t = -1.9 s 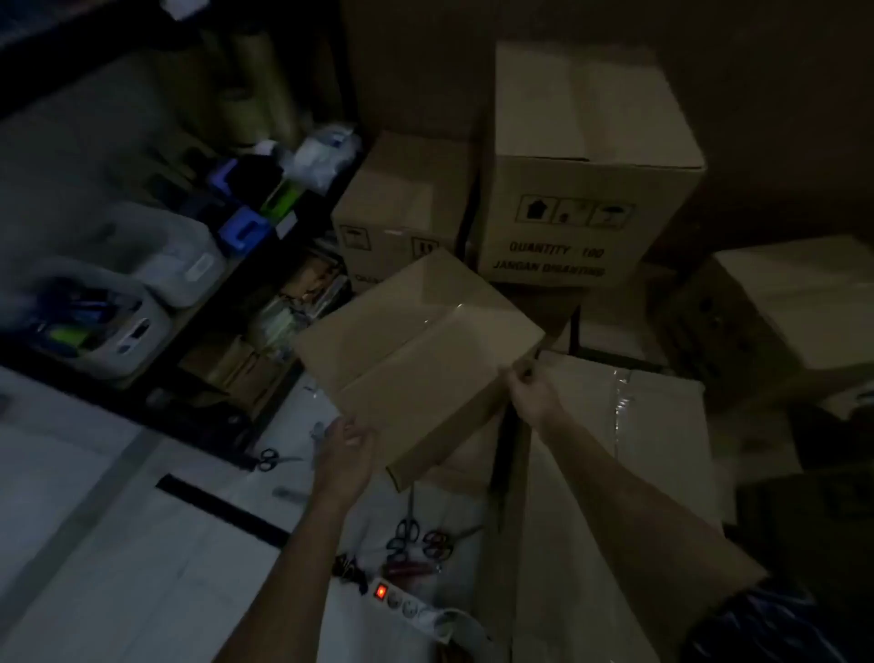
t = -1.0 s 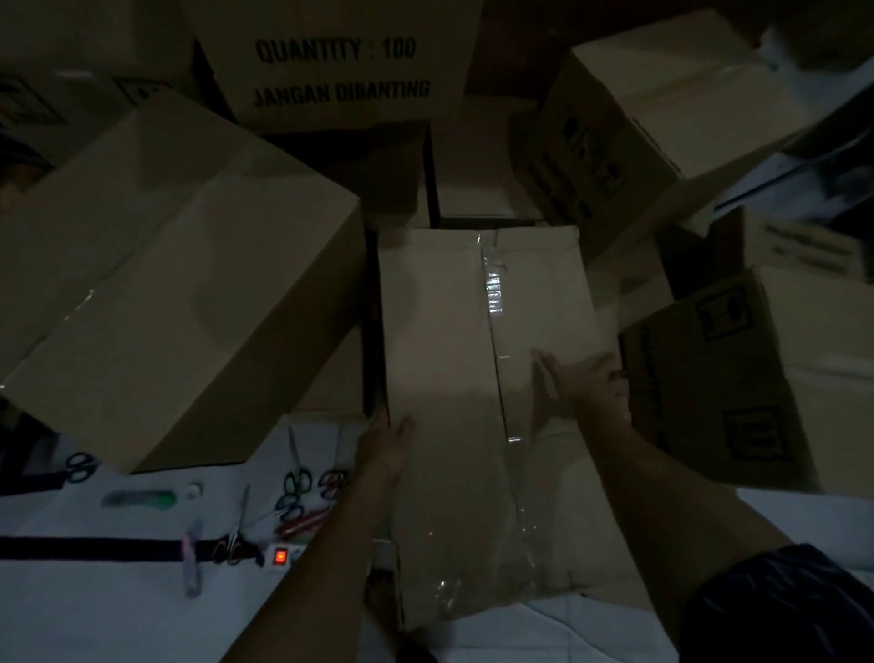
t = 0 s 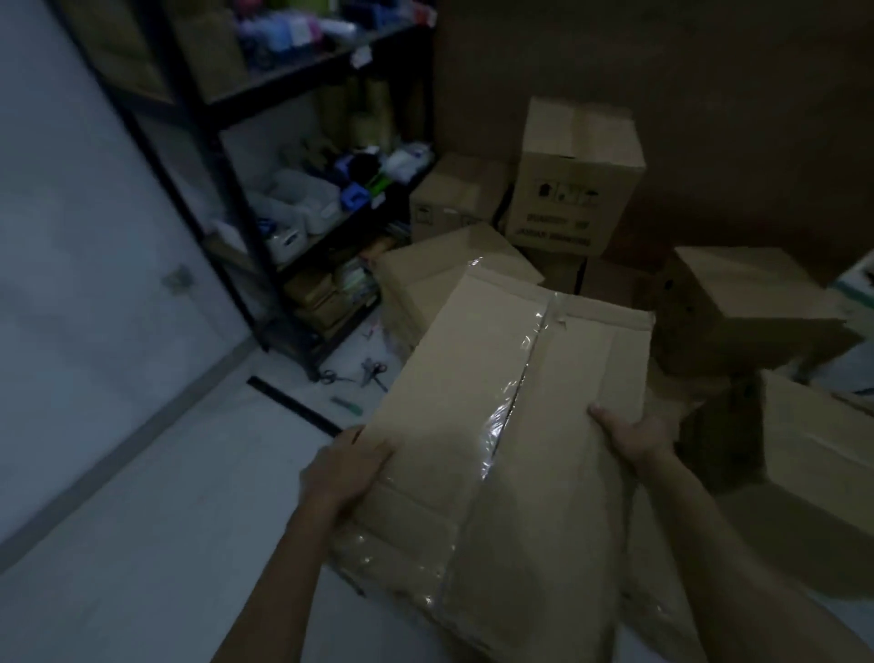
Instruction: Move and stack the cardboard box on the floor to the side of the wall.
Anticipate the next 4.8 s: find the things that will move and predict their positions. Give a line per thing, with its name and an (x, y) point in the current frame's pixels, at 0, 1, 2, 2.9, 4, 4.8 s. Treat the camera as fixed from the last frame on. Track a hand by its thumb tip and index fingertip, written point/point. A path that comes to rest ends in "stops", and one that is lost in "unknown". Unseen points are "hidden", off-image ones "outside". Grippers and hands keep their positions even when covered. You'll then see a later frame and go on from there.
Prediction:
large long taped cardboard box: (498, 444) (81, 583) (81, 439) (85, 439) (108, 433) (108, 433)
small plain taped cardboard box: (430, 273) (430, 273) (430, 273) (430, 273) (430, 273) (453, 283)
left hand: (393, 434)/(364, 427) outside outside outside (379, 324)/(381, 320) (429, 295)/(411, 307)
right hand: (587, 401)/(631, 423) (255, 379)/(280, 372) (197, 358)/(203, 364) (196, 372)/(214, 364) (474, 300)/(499, 298) (506, 269)/(521, 267)

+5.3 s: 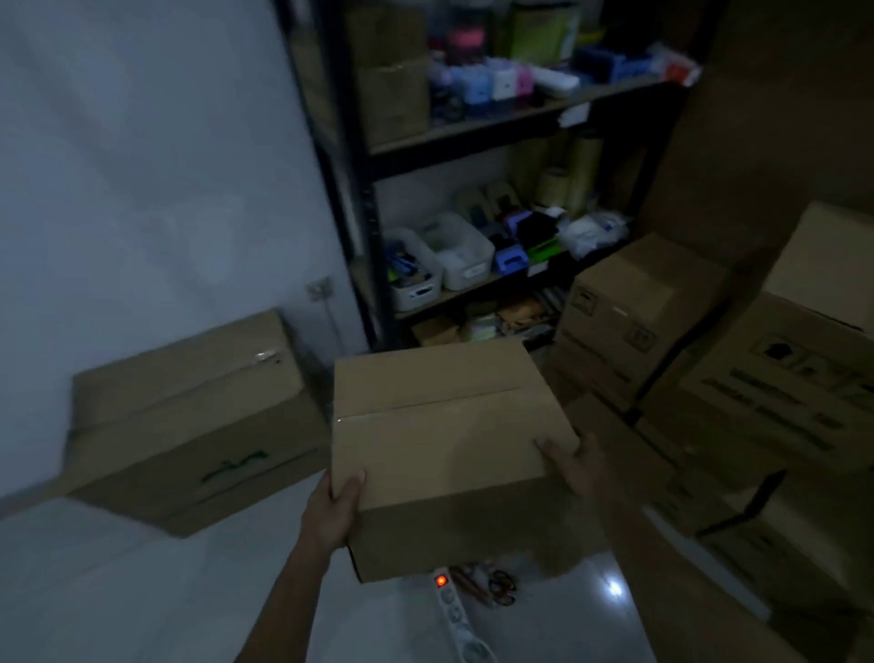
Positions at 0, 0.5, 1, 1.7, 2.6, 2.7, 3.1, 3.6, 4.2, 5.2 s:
small plain taped cardboard box: (451, 451) (40, 545) outside outside (40, 493) (44, 494) (45, 492) (36, 509) stops
left hand: (361, 469)/(348, 468) outside outside outside outside outside outside outside (144, 520)/(175, 484) (539, 483)/(526, 472)
right hand: (538, 443)/(564, 437) (167, 471)/(230, 448) outside outside (79, 505)/(125, 494) (86, 504)/(128, 499) (76, 503)/(120, 511) (8, 544)/(67, 521) (241, 541)/(302, 518) (622, 483)/(653, 474)

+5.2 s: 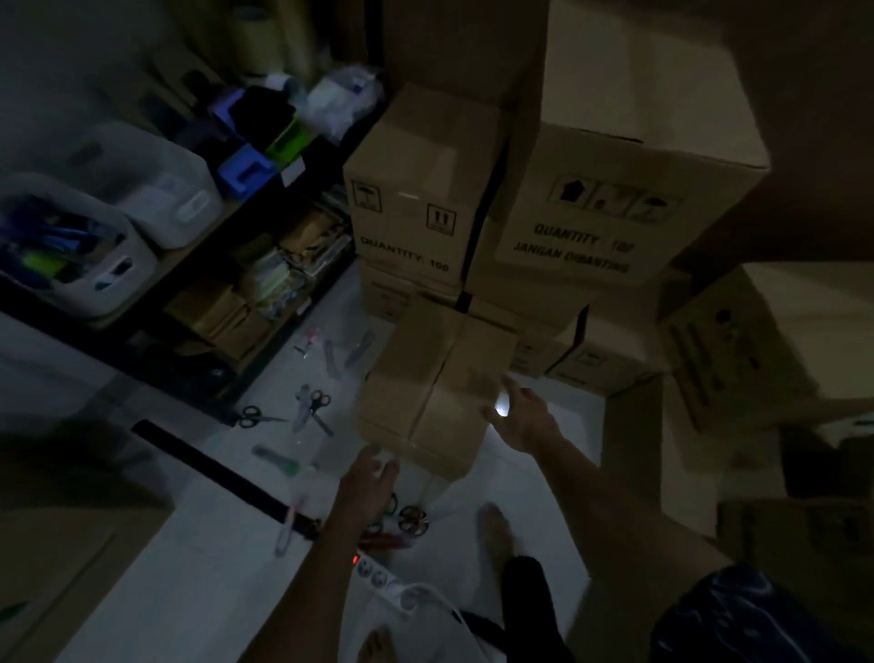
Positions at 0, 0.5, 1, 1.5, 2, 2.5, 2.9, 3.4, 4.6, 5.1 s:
small cardboard box with dark seam: (437, 383) (436, 392) (434, 403) (305, 478) outside outside hidden hidden outside outside

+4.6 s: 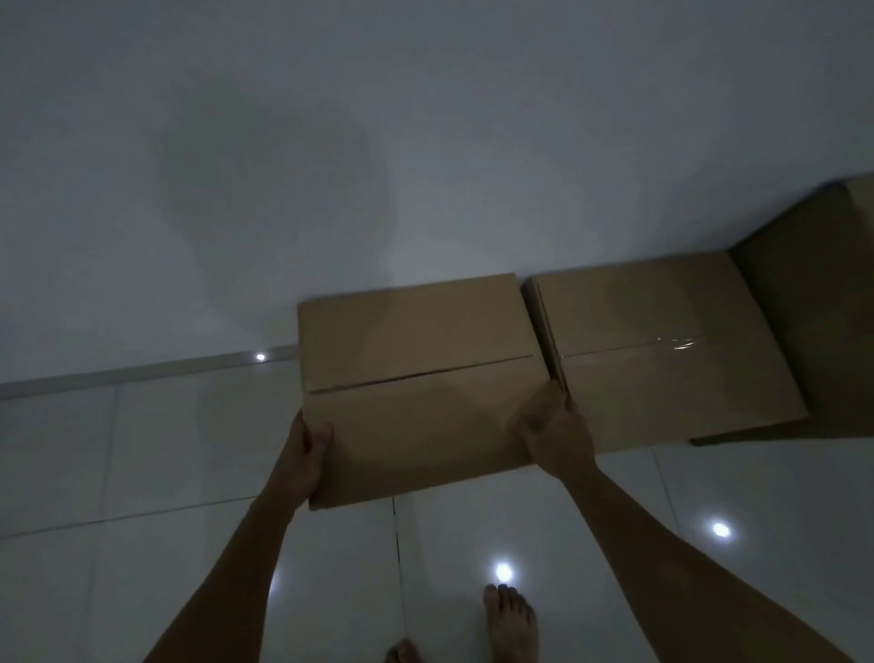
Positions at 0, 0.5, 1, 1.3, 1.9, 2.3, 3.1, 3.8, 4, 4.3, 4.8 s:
small cardboard box with dark seam: (423, 390) (434, 385) (394, 399) stops
left hand: (329, 421)/(317, 403) (401, 427)/(387, 387) outside unknown
right hand: (513, 419)/(557, 389) (561, 390)/(582, 367) outside unknown

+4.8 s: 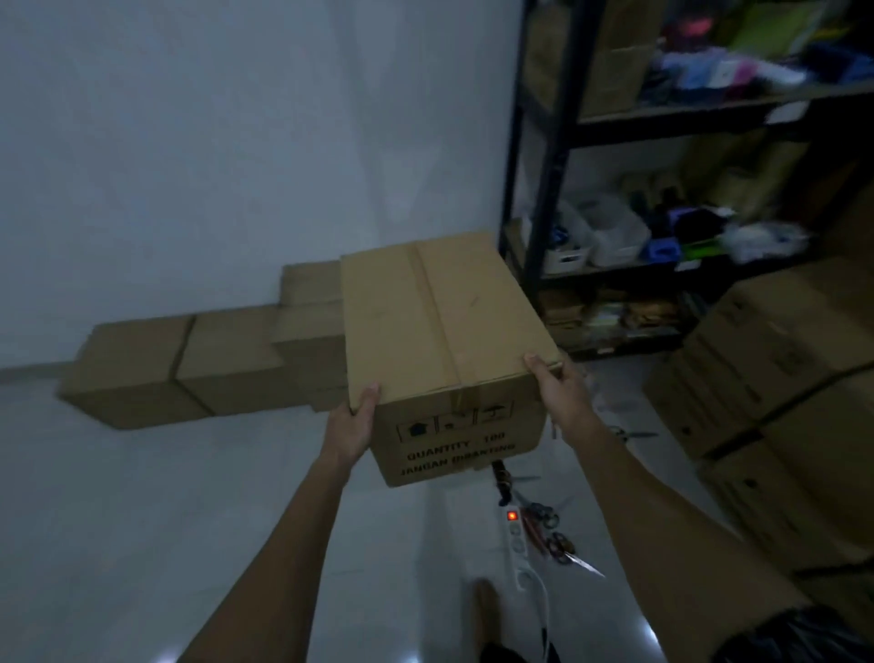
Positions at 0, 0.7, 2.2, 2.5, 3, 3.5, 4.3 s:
cardboard box printed JANGAN DIBANTING: (444, 353) (195, 289) (88, 243) (122, 258) (176, 274) (166, 267) (112, 257)
left hand: (376, 378)/(367, 392) (135, 315)/(157, 344) (26, 252)/(29, 272) (69, 270)/(82, 297) (131, 301)/(135, 304) (144, 293)/(143, 284) (255, 266)/(272, 251)
right hand: (527, 349)/(542, 349) (247, 253)/(279, 249) (158, 230)/(181, 234) (192, 256)/(212, 251) (246, 287)/(256, 269) (237, 275)/(267, 275) (333, 287)/(368, 274)

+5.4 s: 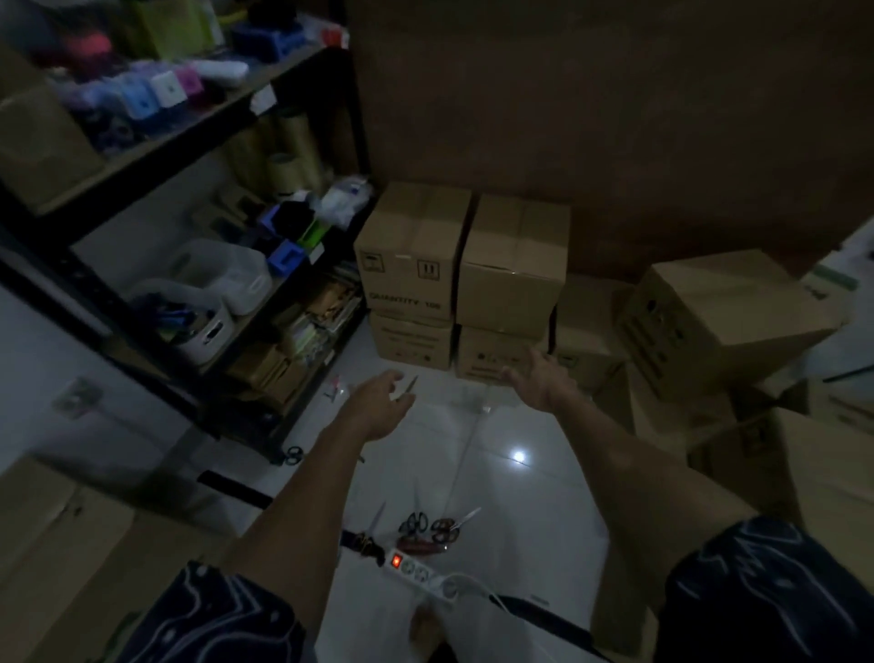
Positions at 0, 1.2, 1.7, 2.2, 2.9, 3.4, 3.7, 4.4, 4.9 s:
medium plain cardboard box: (515, 262) hidden hidden (499, 300) (297, 500) outside outside hidden hidden

